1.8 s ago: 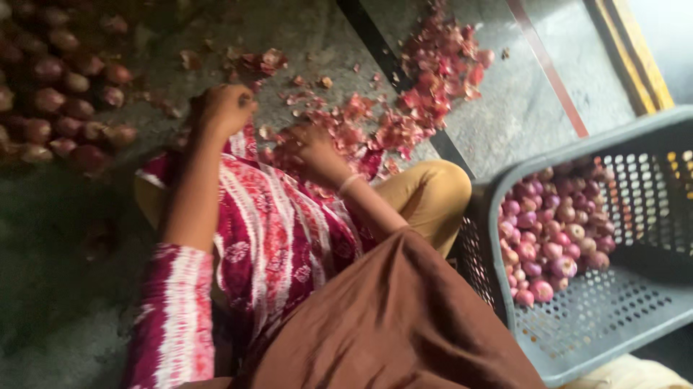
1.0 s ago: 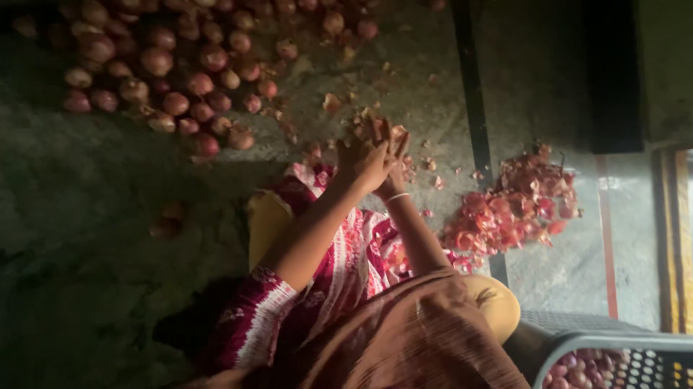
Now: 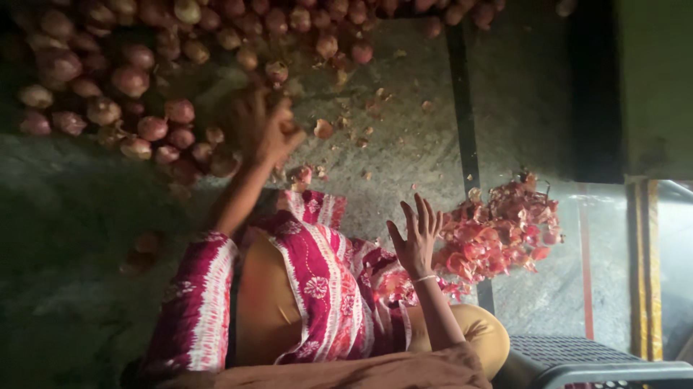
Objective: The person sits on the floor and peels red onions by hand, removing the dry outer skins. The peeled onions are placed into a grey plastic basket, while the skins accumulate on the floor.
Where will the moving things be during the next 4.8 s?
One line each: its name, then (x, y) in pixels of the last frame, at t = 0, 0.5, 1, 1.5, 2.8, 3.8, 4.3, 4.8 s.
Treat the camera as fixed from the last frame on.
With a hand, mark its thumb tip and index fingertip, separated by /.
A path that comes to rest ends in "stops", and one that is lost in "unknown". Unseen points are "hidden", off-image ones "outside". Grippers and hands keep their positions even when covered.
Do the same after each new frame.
handful of red onions: hidden (182, 160) (237, 160) (349, 146) (360, 196) (380, 193) (394, 193) (394, 193)
small red onion: hidden hidden hidden hidden hidden hidden (471, 298) (454, 281)
small red onion: hidden hidden hidden hidden hidden (421, 234) (476, 274) (474, 271)
small red onion: hidden hidden hidden hidden hidden (408, 157) (425, 257) (439, 264)
left hand: (300, 132)/(290, 101) (306, 138)/(293, 109) (261, 148)/(236, 129) (323, 172)/(308, 127) (282, 107)/(255, 67) (417, 177)/(405, 169) (446, 252)/(433, 254) (454, 275)/(455, 264)
right hand: (388, 223)/(403, 201) (349, 207)/(366, 168) (333, 203)/(352, 162) (318, 196)/(324, 154) (286, 239)/(272, 224) (411, 243)/(420, 222) (496, 282)/(482, 262) (471, 279)/(466, 252)

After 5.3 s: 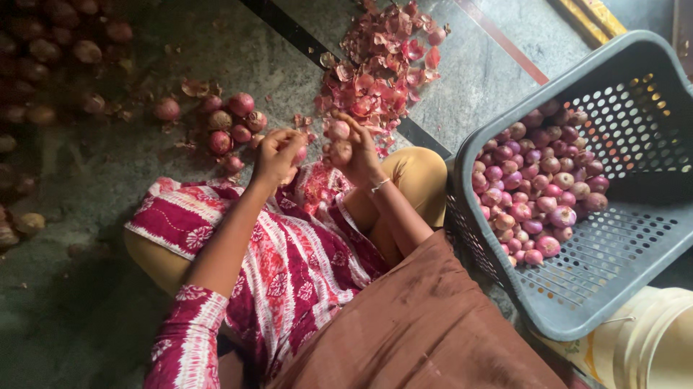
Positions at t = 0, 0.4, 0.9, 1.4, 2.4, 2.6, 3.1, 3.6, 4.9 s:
small red onion: (340, 152) (332, 153) (337, 162) (328, 146) (335, 153) (331, 149) (322, 141) (319, 148) (435, 119)
small red onion: (338, 131) (340, 132) (345, 138) (341, 133) (344, 134) (347, 133) (356, 129) hidden (464, 118)
small red onion: (299, 153) (302, 155) (318, 168) (304, 155) (306, 156) (303, 154) (294, 149) hidden (299, 153)
left hand: (304, 140)/(303, 137) (318, 164)/(316, 147) (334, 177)/(334, 143) (326, 159)/(321, 135) (327, 158)/(321, 147) (319, 153)/(319, 149) (315, 148)/(309, 138) (307, 139)/(306, 138) (298, 137)/(304, 138)
right hand: (351, 126)/(336, 117) (332, 156)/(340, 117) (339, 138)/(341, 130) (335, 158)/(341, 118) (335, 144)/(341, 123) (331, 143)/(339, 124) (339, 134)/(342, 129) (328, 151)/(317, 139) (477, 126)/(459, 118)

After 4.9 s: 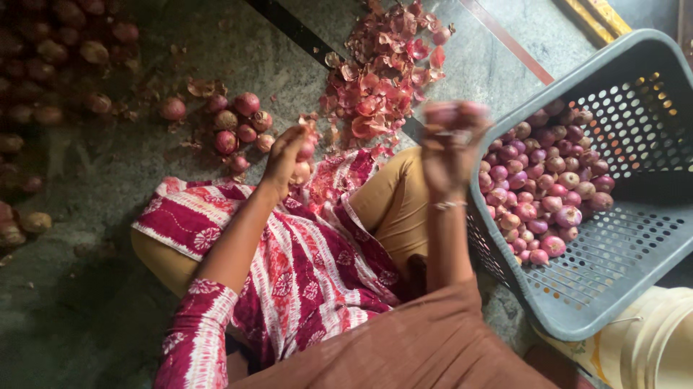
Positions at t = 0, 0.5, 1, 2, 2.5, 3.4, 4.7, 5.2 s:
small red onion: (305, 149) (300, 147) (324, 154) (339, 162) (341, 165) (331, 160) (429, 123) hidden
small red onion: (300, 173) (297, 174) (293, 172) (297, 175) (301, 183) hidden (295, 163) (307, 148)
left hand: (304, 133)/(310, 134) (291, 134)/(309, 140) (297, 144)/(305, 139) (293, 131)/(305, 147) (320, 150)/(327, 155) (312, 137)/(313, 137) (285, 121)/(298, 131) (303, 137)/(314, 135)
right hand: (485, 120)/(466, 112) (364, 145)/(362, 123) (325, 161)/(323, 141) (342, 139)/(332, 139) (344, 146)/(334, 141) (328, 168)/(328, 135) (420, 136)/(426, 118) (403, 151)/(400, 134)

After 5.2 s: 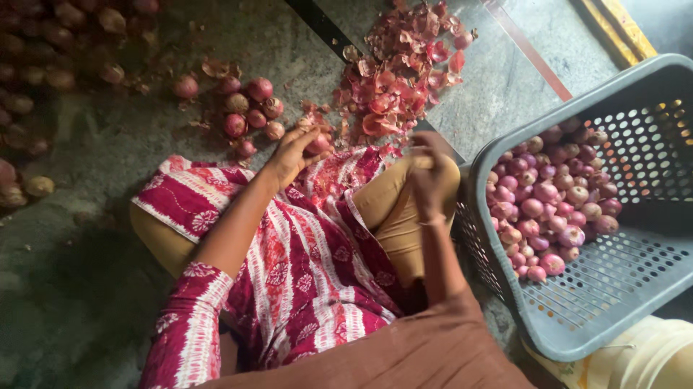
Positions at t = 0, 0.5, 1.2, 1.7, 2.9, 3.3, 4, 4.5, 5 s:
small red onion: (317, 143) (330, 154) (341, 147) (341, 149) (341, 145) (378, 133) hidden hidden hidden
small red onion: (272, 107) (272, 107) (272, 107) (272, 107) (272, 107) (272, 107) (304, 123) (327, 135) (341, 139)
left hand: (314, 131)/(326, 130) (323, 146)/(331, 131) (334, 152)/(336, 142) (337, 156)/(339, 140) (308, 134)/(311, 118) (317, 150)/(321, 141) (274, 120)/(274, 108) (328, 143)/(319, 130) (333, 143)/(338, 130)
right hand: (414, 157)/(414, 140) (327, 169)/(329, 139) (335, 160)/(344, 137) (333, 161)/(341, 133) (332, 159)/(340, 131) (384, 137)/(374, 123) (394, 140)/(375, 129) (340, 149)/(335, 132) (351, 143)/(340, 133)

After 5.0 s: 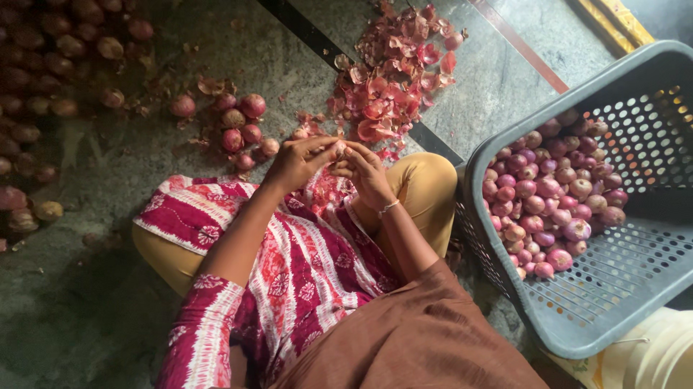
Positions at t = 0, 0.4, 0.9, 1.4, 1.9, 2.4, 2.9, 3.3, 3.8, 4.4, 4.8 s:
left hand: (331, 153)/(335, 140) (330, 160)/(337, 145) (333, 164)/(334, 148) (333, 156)/(334, 150) (337, 157)/(338, 147) (331, 149)/(330, 144) (338, 160)/(338, 141) (336, 155)/(335, 148) (333, 152)/(334, 136) (339, 170)/(336, 148) (337, 167)/(338, 146)
right hand: (350, 151)/(338, 143) (348, 154)/(335, 148) (350, 154)/(336, 148) (354, 153)/(338, 148) (359, 150)/(340, 143) (356, 152)/(339, 142) (363, 148)/(345, 143) (363, 148)/(344, 142) (345, 162)/(348, 140) (339, 170)/(344, 147) (339, 169)/(344, 151)

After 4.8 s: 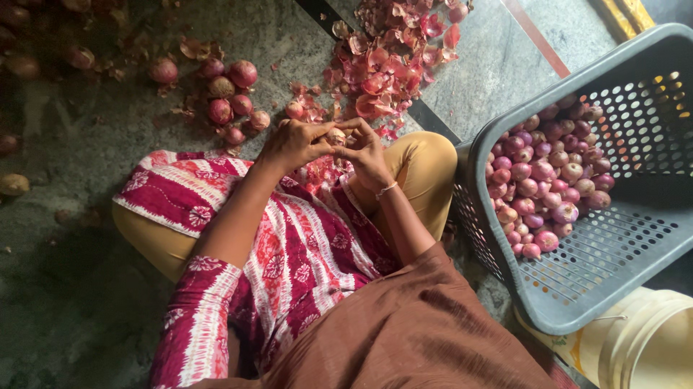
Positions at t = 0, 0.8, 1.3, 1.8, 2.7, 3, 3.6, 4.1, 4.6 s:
left hand: (332, 145)/(333, 123) (322, 118)/(334, 115) (336, 137)/(332, 123) (329, 130)/(328, 124) (335, 142)/(334, 124) (335, 143)/(331, 128) (333, 142)/(340, 124) (336, 151)/(333, 133) (337, 146)/(328, 134)
right hand: (334, 147)/(339, 128) (356, 128)/(345, 118) (348, 132)/(347, 120) (348, 136)/(345, 119) (338, 146)/(340, 124) (339, 147)/(340, 124) (343, 144)/(342, 122) stops

